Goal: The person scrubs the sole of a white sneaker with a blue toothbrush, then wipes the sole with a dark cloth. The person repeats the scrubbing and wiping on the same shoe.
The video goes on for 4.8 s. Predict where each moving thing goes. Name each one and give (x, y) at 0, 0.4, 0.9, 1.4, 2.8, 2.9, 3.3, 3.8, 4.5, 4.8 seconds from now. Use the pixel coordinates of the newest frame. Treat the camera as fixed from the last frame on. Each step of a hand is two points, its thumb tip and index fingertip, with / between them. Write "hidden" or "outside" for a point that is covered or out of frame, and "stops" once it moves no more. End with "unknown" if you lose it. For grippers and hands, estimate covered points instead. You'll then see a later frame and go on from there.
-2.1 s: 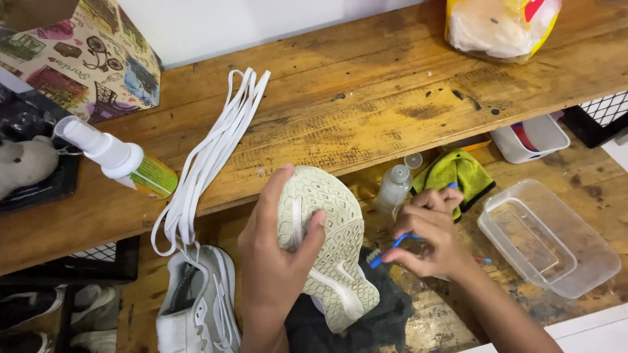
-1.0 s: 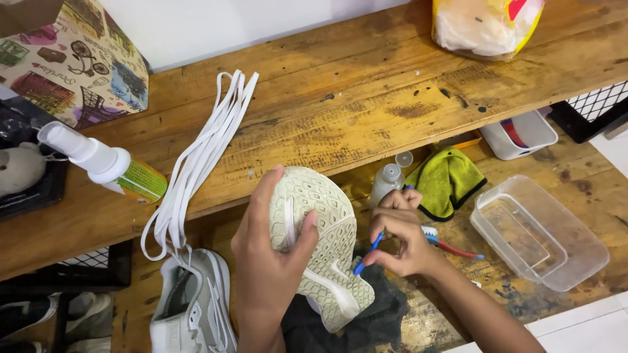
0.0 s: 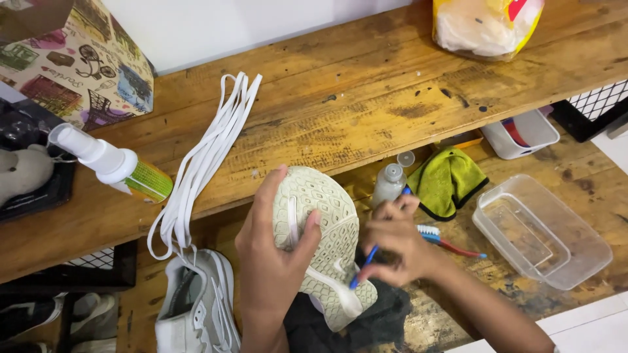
blue toothbrush: (378, 243) (374, 234) (376, 240) (385, 250) (382, 295) (376, 297) (385, 294) (401, 278) (394, 247) (388, 256)
right hand: (357, 277)/(362, 252) (367, 256)/(366, 241) (366, 262)/(369, 246) (372, 257)/(375, 256) (372, 288)/(379, 301) (362, 286)/(370, 298) (371, 282)/(379, 297) (385, 275)/(398, 281) (386, 258)/(388, 249) (373, 266)/(382, 265)

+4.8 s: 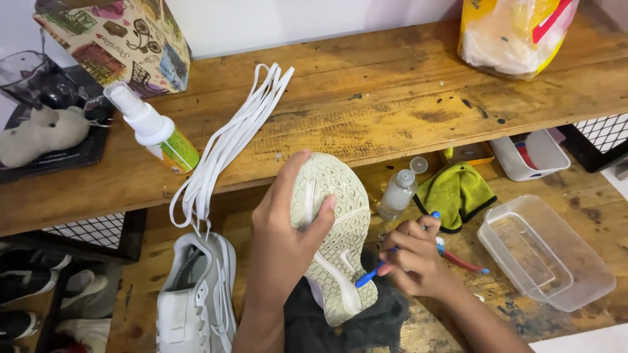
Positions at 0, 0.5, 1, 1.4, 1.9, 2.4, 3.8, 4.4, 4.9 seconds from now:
blue toothbrush: (394, 255) (386, 260) (392, 255) (389, 272) (388, 289) (402, 294) (392, 295) (390, 290) (396, 293)
right hand: (379, 263)/(387, 264) (369, 274)/(383, 273) (378, 263)/(385, 265) (378, 275)/(384, 278) (369, 287)/(383, 300) (387, 287)/(396, 300) (378, 292)/(391, 305) (375, 289)/(388, 299) (388, 287)/(395, 300)

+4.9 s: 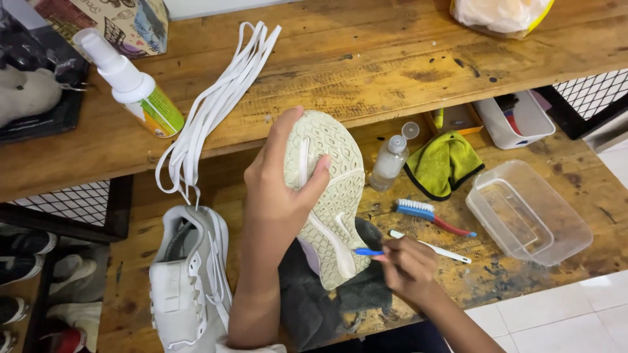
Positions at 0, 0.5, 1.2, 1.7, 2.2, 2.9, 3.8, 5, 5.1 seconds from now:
blue toothbrush: (388, 255) (394, 255) (375, 251) (397, 250) (387, 251) (384, 259) (381, 264) (385, 263) (381, 252)
right hand: (380, 250)/(387, 262) (382, 253)/(396, 266) (361, 249)/(375, 258) (386, 247)/(396, 257) (376, 247)/(386, 260) (368, 248)/(378, 262) (367, 252)/(378, 274) (371, 255)/(383, 269) (367, 245)/(381, 260)

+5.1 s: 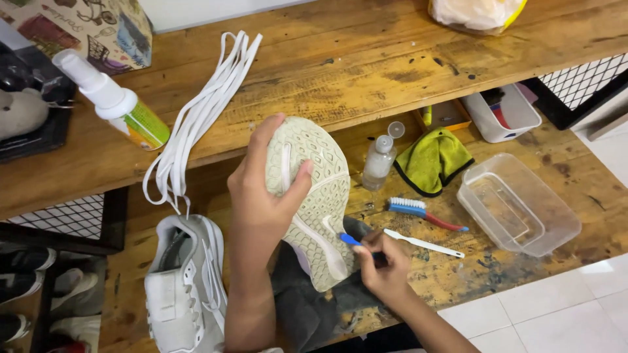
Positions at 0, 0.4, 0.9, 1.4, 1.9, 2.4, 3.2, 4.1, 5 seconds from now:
blue toothbrush: (371, 252) (371, 246) (372, 248) (372, 262) (359, 262) (356, 255) (358, 259) stops
right hand: (357, 246)/(372, 259) (354, 239)/(371, 254) (360, 242)/(372, 256) (359, 256)/(373, 267) (346, 253)/(356, 264) (344, 246)/(355, 260) (346, 251)/(356, 262) (350, 249)/(358, 255) (349, 253)/(362, 262)

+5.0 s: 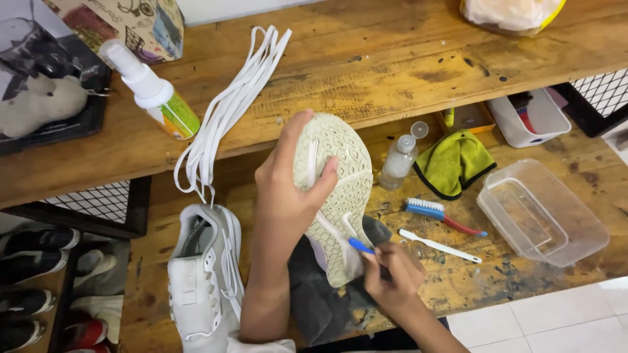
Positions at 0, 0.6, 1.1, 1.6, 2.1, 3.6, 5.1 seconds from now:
blue toothbrush: (378, 257) (389, 249) (376, 235) (406, 197) (398, 184) (405, 181) (397, 193)
right hand: (367, 252)/(379, 261) (379, 238)/(387, 257) (368, 225)/(377, 235) (408, 199)/(406, 196) (371, 191)/(385, 201) (384, 186)/(393, 197) (379, 201)/(389, 209)

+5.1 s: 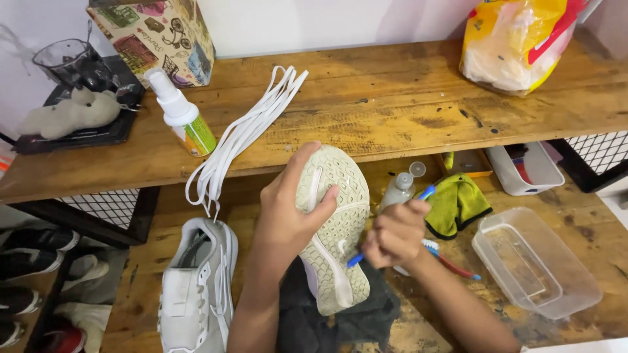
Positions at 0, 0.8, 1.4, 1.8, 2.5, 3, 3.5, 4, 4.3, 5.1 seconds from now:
blue toothbrush: (391, 227) (387, 225) (383, 234) (398, 221) (393, 221) (386, 235) (391, 239) (406, 231) (406, 230) (393, 257)
right hand: (373, 233)/(382, 242) (371, 230)/(380, 241) (370, 233)/(378, 243) (378, 225)/(387, 233) (372, 226)/(384, 237) (365, 244)/(375, 251) (375, 245)/(384, 254) (390, 233)/(398, 245) (388, 229)/(396, 243) (381, 262)/(391, 272)

